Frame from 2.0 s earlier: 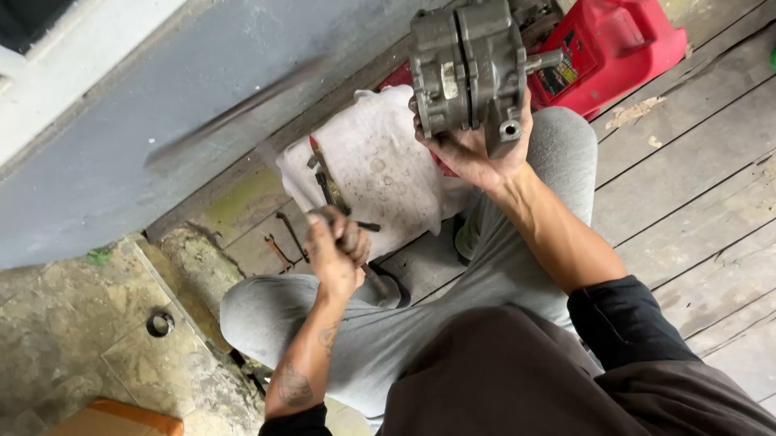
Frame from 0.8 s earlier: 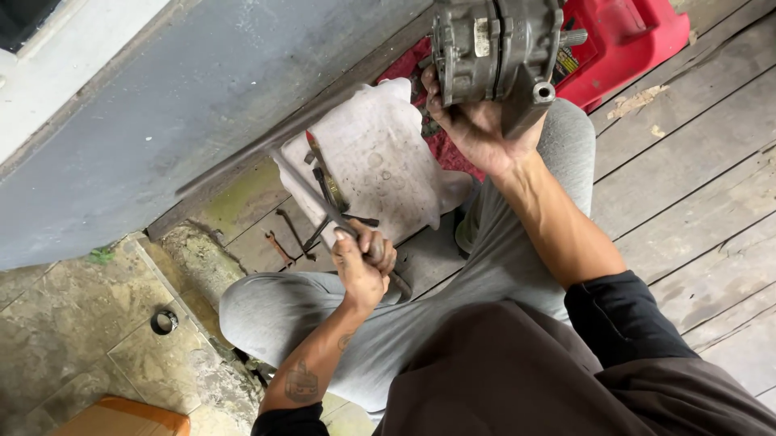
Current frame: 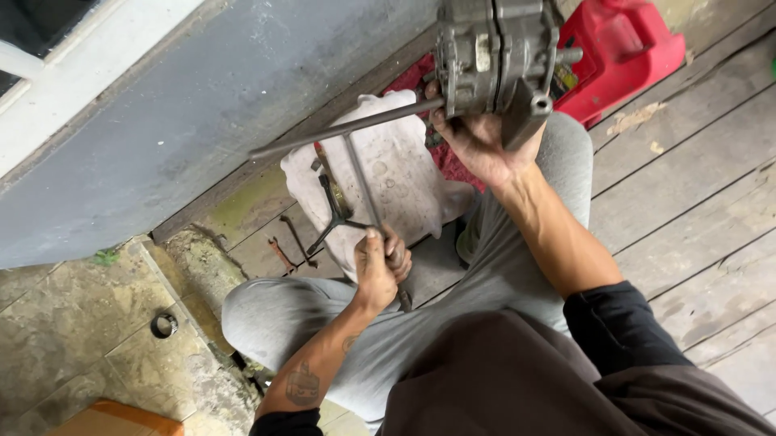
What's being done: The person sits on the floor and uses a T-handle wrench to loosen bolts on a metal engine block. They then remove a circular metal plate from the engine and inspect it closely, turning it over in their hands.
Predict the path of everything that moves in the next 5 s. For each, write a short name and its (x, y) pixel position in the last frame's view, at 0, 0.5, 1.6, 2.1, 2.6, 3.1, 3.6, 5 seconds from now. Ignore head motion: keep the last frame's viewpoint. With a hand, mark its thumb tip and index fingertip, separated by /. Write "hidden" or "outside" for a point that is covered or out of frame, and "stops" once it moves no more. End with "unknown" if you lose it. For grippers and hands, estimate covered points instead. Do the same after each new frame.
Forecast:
grey metal engine block: (498, 58) (493, 62) (466, 84) (459, 93) (463, 88) (471, 78) (465, 88) (457, 92)
long steel T-handle wrench: (373, 212) (363, 198) (354, 193) (297, 210) (343, 189) (296, 205) (334, 195) (346, 192)
left hand: (365, 229)/(386, 254) (352, 217)/(378, 240) (345, 209)/(371, 233) (302, 224)/(340, 235) (338, 208)/(368, 229) (301, 221)/(335, 231) (335, 214)/(368, 230) (348, 207)/(376, 228)
right hand: (519, 76)/(461, 72) (509, 79)/(453, 80) (479, 96)/(421, 99) (476, 110)/(415, 108) (481, 95)/(416, 103) (476, 107)/(426, 100) (474, 107)/(418, 108) (466, 112)/(413, 114)

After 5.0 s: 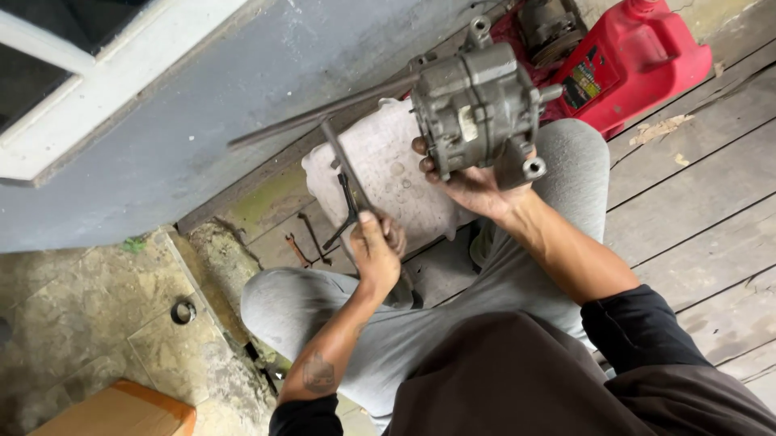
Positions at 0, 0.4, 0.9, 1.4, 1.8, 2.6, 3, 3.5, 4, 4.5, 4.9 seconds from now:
grey metal engine block: (475, 108) (488, 103) (490, 100) (493, 114) (492, 113) (480, 86) (469, 101) (469, 100) (479, 103) stops
long steel T-handle wrench: (361, 197) (347, 202) (352, 202) (337, 205) (357, 204) (304, 191) (350, 192) (327, 220) (373, 193) (279, 210) (275, 195)
left hand: (362, 213)/(388, 235) (345, 220)/(378, 235) (354, 228)/(383, 245) (342, 232)/(376, 249) (358, 226)/(387, 246) (315, 217)/(346, 230) (341, 212)/(348, 219) (332, 235)/(342, 219) (367, 205)/(369, 210) (300, 223)/(321, 229) (291, 213)/(316, 222)
right hand: (483, 127)/(431, 127) (502, 120)/(442, 119) (501, 113)/(439, 119) (469, 127)/(448, 135) (470, 129)/(448, 141) (520, 100)/(470, 93) (452, 135)/(497, 66) (454, 142)/(503, 63) (460, 144)/(515, 63) (458, 134)/(524, 73) (466, 134)/(531, 47)

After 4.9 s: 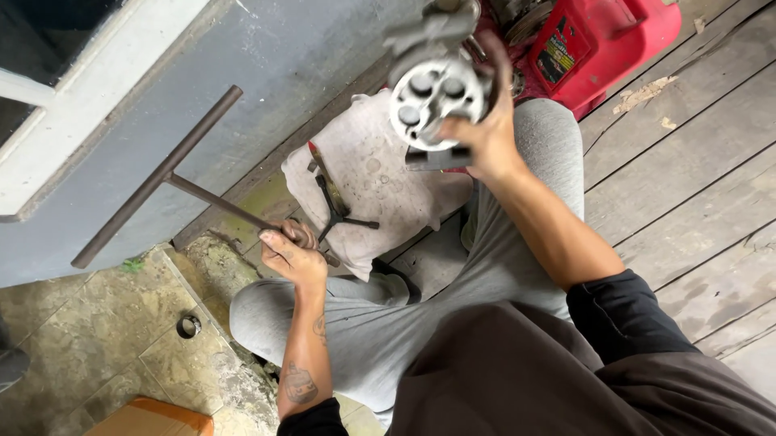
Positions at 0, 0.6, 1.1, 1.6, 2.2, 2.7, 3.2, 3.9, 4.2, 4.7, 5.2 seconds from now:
grey metal engine block: (436, 93) (471, 50) (461, 63) (482, 59) (455, 69) (433, 106) (423, 113) (426, 105) (425, 106) (427, 103) (429, 125)
long steel T-handle wrench: (245, 217) (329, 232) (339, 244) (369, 229) (292, 268) (284, 311) (323, 246) (321, 227) (308, 250) (311, 233) (220, 221)
left hand: (263, 234)/(292, 238) (327, 243)/(327, 222) (342, 241)/(344, 233) (366, 232)/(363, 237) (306, 265)/(308, 259) (291, 300)/(298, 276) (318, 251)/(312, 242) (321, 238)/(331, 236) (316, 258)/(291, 250) (317, 236)/(325, 233) (247, 225)/(276, 242)
right hand: (428, 132)/(483, 33) (495, 72)/(425, 66) (478, 82)/(452, 71) (471, 83)/(509, 30) (435, 126)/(508, 41) (424, 160)/(471, 53) (420, 167)/(469, 52) (426, 156)/(474, 49) (422, 155)/(470, 49) (429, 148)/(468, 51) (429, 167)/(444, 64)

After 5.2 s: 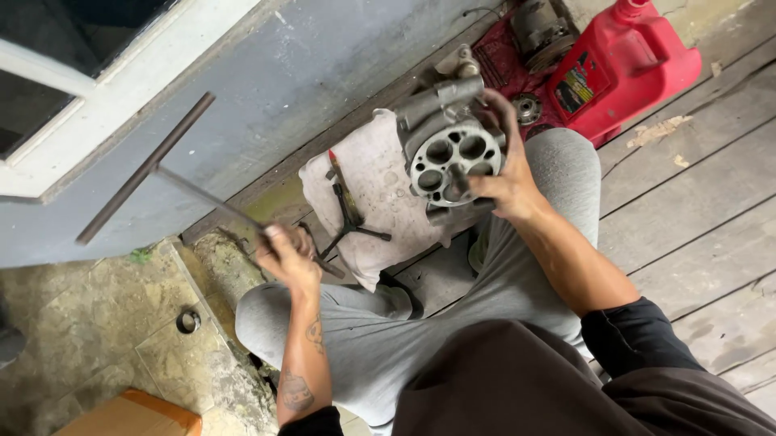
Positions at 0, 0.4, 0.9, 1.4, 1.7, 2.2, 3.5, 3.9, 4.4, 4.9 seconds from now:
grey metal engine block: (453, 145) (407, 190) (393, 205) (446, 187) (461, 167) (465, 147) (447, 136) stops
long steel T-handle wrench: (240, 218) (253, 184) (257, 192) (272, 199) (285, 211) (313, 220) (324, 233) (333, 255) (338, 241) (271, 236)
left hand: (265, 225)/(291, 243) (354, 224)/(305, 212) (350, 228)/(306, 225) (293, 222)/(315, 233) (284, 236)/(316, 256) (318, 245)/(341, 264) (330, 234)/(333, 252) (322, 253)/(332, 256) (344, 228)/(347, 245) (291, 240)/(308, 243)
right hand: (450, 186)/(473, 88) (415, 235)/(465, 157) (399, 248)/(459, 180) (478, 227)/(468, 197) (468, 176)/(446, 190) (445, 166)/(432, 175) (429, 170)/(461, 105) (426, 174)/(476, 92) stops

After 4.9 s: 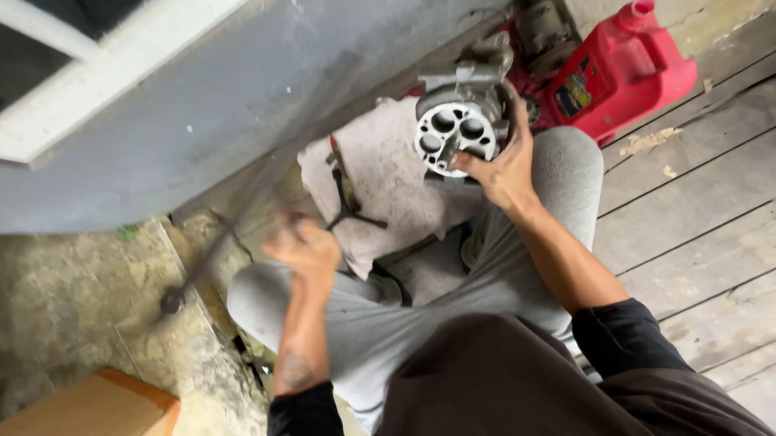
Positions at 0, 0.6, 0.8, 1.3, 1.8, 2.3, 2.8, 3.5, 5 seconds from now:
grey metal engine block: (462, 124) (420, 124) (410, 123) (391, 139) (385, 161) (365, 149) (381, 155) (390, 132) (404, 130)
long steel T-handle wrench: (279, 212) (264, 216) (291, 214) (302, 211) (283, 209) stops
left hand: (299, 217)/(315, 223) (269, 235)/(286, 248) (276, 231)/(287, 242) (289, 216)/(289, 219) (395, 237)/(337, 162) (365, 192)/(334, 145) (388, 196)/(336, 152) (353, 185)/(339, 174) (359, 175)/(360, 212)
right hand: (437, 163)/(496, 79) (416, 167)/(446, 81) (409, 168)/(435, 80) (390, 185)/(429, 97) (387, 200)/(433, 124) (388, 214)/(351, 109) (426, 141)/(406, 152) (410, 147)/(399, 139) (447, 121)/(407, 123)

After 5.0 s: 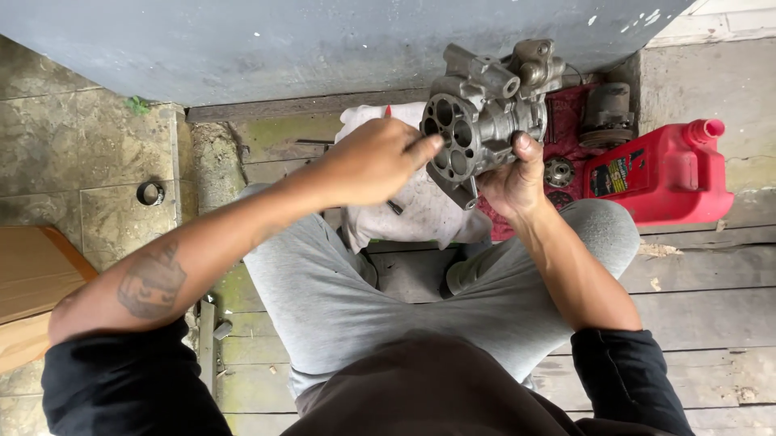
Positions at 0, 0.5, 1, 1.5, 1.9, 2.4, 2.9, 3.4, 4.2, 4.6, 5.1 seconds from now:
grey metal engine block: (487, 121) (484, 116) (499, 103) (441, 104) (421, 106) (447, 114) (479, 106) (475, 124) (417, 141) (413, 145) (431, 150)
left hand: (431, 140)/(409, 177) (416, 144)/(413, 132) (419, 116)/(421, 117) (407, 112)/(401, 96) (401, 114)/(402, 103) (390, 108)/(402, 103) (398, 114)/(385, 160) (400, 127)/(398, 168) (374, 142)/(388, 151) (370, 148)/(384, 152) (380, 152)/(390, 169)
right hand: (528, 134)/(485, 118) (524, 130)/(484, 122) (497, 137)/(520, 105) (427, 143)/(531, 63) (417, 134)/(505, 66) (435, 147)/(525, 77) (482, 151)/(530, 67) (473, 164)/(503, 117) (433, 170)/(434, 113) (431, 177)/(426, 116) (441, 182)/(437, 125)

